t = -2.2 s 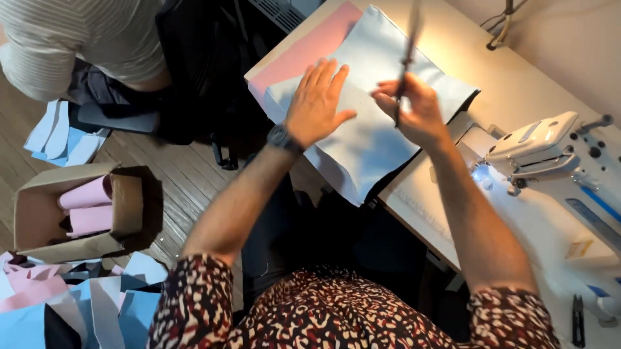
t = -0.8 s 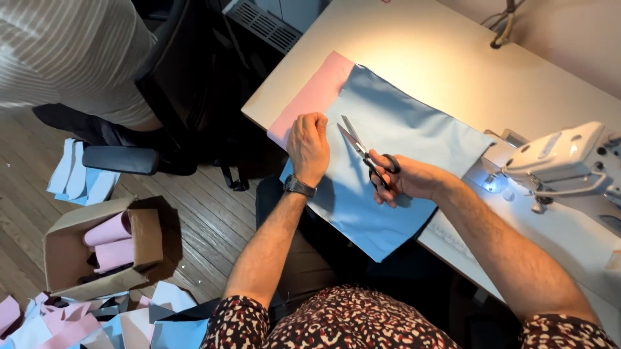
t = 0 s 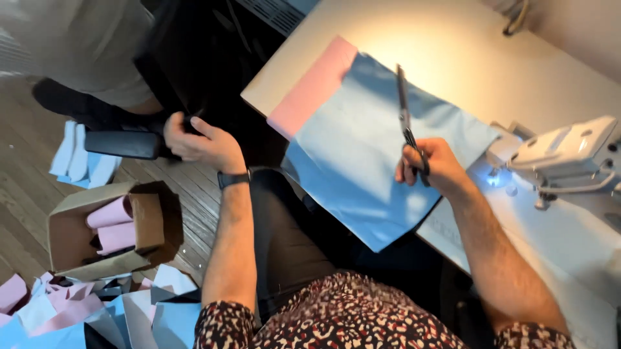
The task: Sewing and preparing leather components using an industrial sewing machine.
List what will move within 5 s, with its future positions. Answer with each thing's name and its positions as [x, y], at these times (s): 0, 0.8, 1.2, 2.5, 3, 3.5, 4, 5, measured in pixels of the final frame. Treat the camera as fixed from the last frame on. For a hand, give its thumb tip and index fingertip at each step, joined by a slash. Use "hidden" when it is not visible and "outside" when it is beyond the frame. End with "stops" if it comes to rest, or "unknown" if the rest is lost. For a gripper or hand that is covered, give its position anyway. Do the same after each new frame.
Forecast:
light blue and pink sewn bag: [378, 141] [378, 141] [373, 168] [386, 162] [363, 173] [352, 193] [259, 253] [356, 201]
large black-handled scissors: [408, 134] [405, 160] [400, 161] [339, 159] [367, 158] [471, 152] [368, 223] [508, 324]
left hand: [209, 111]/[198, 109] [294, 80]/[291, 71] [314, 111]/[326, 102] [312, 113]/[310, 103] [228, 117]/[238, 114] [265, 30]/[284, 28] [154, 93]/[196, 94] [532, 281]/[541, 284]
right hand: [408, 150]/[409, 168] [400, 177]/[400, 189] [397, 179]/[397, 192] [360, 154]/[350, 184] [367, 178]/[371, 189] [410, 195]/[421, 178] [389, 282]/[353, 265] outside/[489, 347]

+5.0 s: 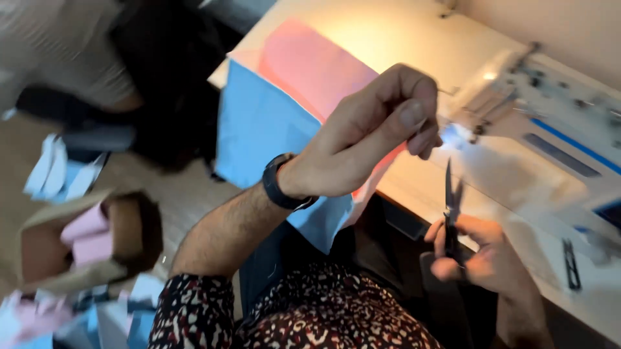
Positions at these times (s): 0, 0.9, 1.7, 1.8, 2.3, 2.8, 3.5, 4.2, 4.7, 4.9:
light blue and pink sewn bag: [291, 121] [300, 119] [285, 147] [285, 147] [290, 135] [297, 93] [303, 70] [329, 88] [336, 69] [340, 56]
large black-handled scissors: [451, 218] [449, 157] [470, 190] [476, 196] [478, 194] [527, 204] stops
left hand: [408, 113]/[424, 122] [406, 208]/[412, 209] [149, 153]/[130, 142] [180, 159]/[163, 149] [210, 141]/[236, 141] [233, 68]/[234, 78] [331, 93]/[329, 47] [344, 109]/[330, 52] [347, 97]/[337, 47] [350, 96]/[343, 42]
right hand: [445, 273]/[441, 246] [441, 189]/[476, 177] [463, 216]/[483, 216] [464, 221]/[490, 221] [479, 221]/[501, 214] [340, 115]/[350, 84] [330, 98]/[362, 57] [353, 60]/[355, 55] [361, 50]/[362, 44] [368, 54]/[373, 37]

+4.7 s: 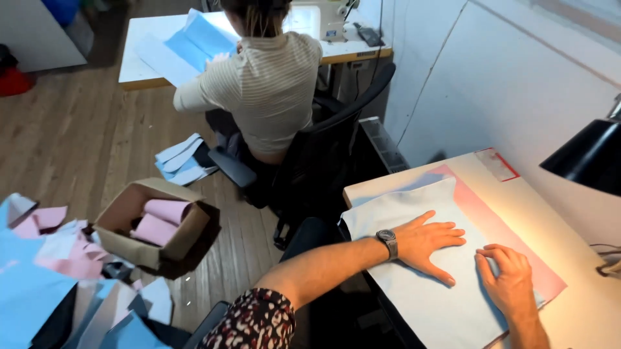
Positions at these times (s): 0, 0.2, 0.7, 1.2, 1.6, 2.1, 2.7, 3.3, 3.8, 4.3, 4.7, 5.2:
light blue and pink sewn bag: [451, 257] [463, 252] [459, 267] [462, 269] [458, 267] [452, 269] [498, 298] [457, 283] [456, 280] [470, 286] [471, 288] [474, 283]
small black thread snips: outside outside outside outside outside outside outside outside [494, 307] [497, 326] [500, 322] [495, 320]
left hand: [449, 287]/[462, 240] [454, 291]/[473, 243] [499, 272]/[489, 263] [475, 244]/[475, 243] [476, 246]/[477, 243] [472, 249]/[473, 247] [457, 284]/[476, 254] [465, 280]/[485, 272] [473, 272]/[492, 268] [479, 276]/[494, 273] [477, 282]/[480, 279] [477, 300]/[495, 284]
right hand: [482, 257]/[486, 253] [486, 263]/[499, 254] [492, 274]/[495, 271] [486, 274]/[484, 263] [495, 266]/[497, 263] [501, 275]/[501, 269] outside outside [493, 301]/[498, 296] [494, 317]/[495, 307] [496, 314]/[498, 310] [500, 314]/[499, 305]

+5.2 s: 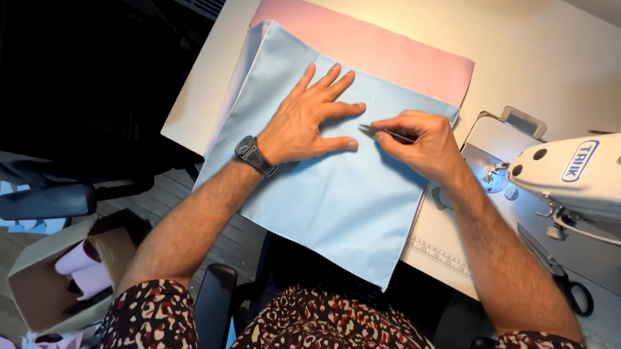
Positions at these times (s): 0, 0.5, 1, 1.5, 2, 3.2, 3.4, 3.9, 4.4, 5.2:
light blue and pink sewn bag: [335, 138] [338, 140] [340, 139] [344, 132] [338, 136] [346, 134] [334, 136] [324, 139] [326, 147] [301, 156]
small black thread snips: [386, 133] [402, 108] [388, 130] [379, 137] [398, 121] [396, 90] [357, 143] [365, 143] [359, 179] [376, 137]
left hand: [353, 145]/[359, 109] [352, 116]/[350, 113] [332, 90]/[342, 80] [348, 159]/[345, 112] [348, 123]/[343, 120] [334, 189]/[330, 123] [333, 192]/[330, 119] [331, 201]/[329, 119] [332, 202]/[329, 120] [332, 178]/[333, 141]
right hand: [383, 133]/[379, 122] [391, 112]/[391, 93] [377, 134]/[370, 118] [372, 140]/[362, 128] [382, 124]/[377, 111] [382, 93]/[380, 82] [356, 145]/[348, 134] [355, 149]/[359, 142] [349, 167]/[364, 167] [365, 135]/[371, 129]

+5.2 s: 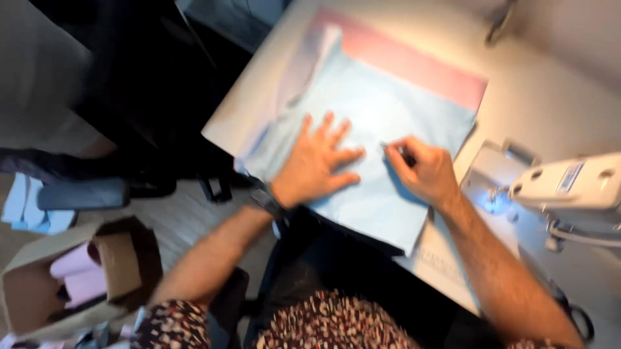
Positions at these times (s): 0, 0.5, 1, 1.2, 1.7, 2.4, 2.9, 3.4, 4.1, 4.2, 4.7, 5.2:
light blue and pink sewn bag: [367, 131] [362, 174] [323, 235] stops
small black thread snips: [402, 154] [470, 198] [386, 279] [366, 298] [386, 345] outside outside outside outside outside outside outside
left hand: [360, 184]/[365, 154] [386, 163]/[379, 156] [293, 259]/[323, 274] [227, 251]/[285, 268] [103, 267]/[191, 259] [76, 279]/[164, 238] [72, 286]/[159, 242] [71, 288]/[158, 243] [67, 291]/[154, 245] [62, 293]/[151, 244] [38, 309]/[131, 254] [20, 325]/[114, 263]
right hand: [392, 154]/[396, 151] [495, 173]/[482, 178] [379, 249]/[364, 267] [384, 264]/[370, 287] [417, 335]/[378, 303] outside outside outside/[286, 346] outside/[284, 348] outside/[283, 347] outside outside/[274, 340]

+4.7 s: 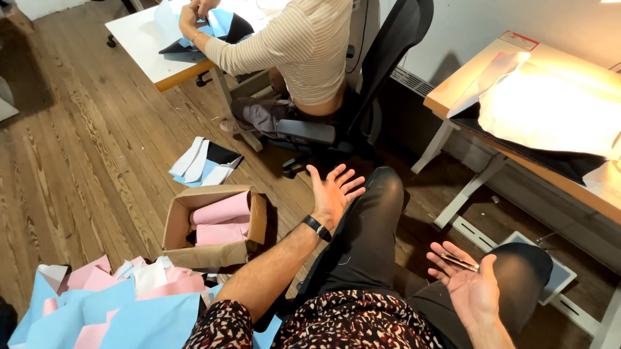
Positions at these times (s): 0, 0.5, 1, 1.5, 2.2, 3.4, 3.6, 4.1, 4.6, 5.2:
light blue and pink sewn bag: [548, 111] [548, 111] [548, 111] [548, 111] [550, 121] [504, 289] [488, 278] [492, 281] [470, 290] [442, 279]
small black thread snips: [460, 263] [458, 258] [461, 258] [477, 272] [527, 327] hidden hidden hidden hidden hidden
left hand: [306, 167]/[344, 165] [294, 172]/[333, 167] [295, 172]/[334, 167] [318, 168]/[355, 167] [515, 180]/[525, 153] [489, 236]/[496, 222] [493, 251]/[499, 230] [527, 268]/[527, 258] [505, 241]/[499, 233] [447, 213]/[451, 203]
right hand: [496, 252]/[443, 243] [496, 250]/[440, 240] [499, 251]/[442, 242] [518, 270]/[459, 253] [586, 345]/[514, 305] [566, 281]/[594, 265] [544, 272]/[556, 267] [539, 278]/[550, 271] [539, 278]/[549, 268] [507, 256]/[515, 249]

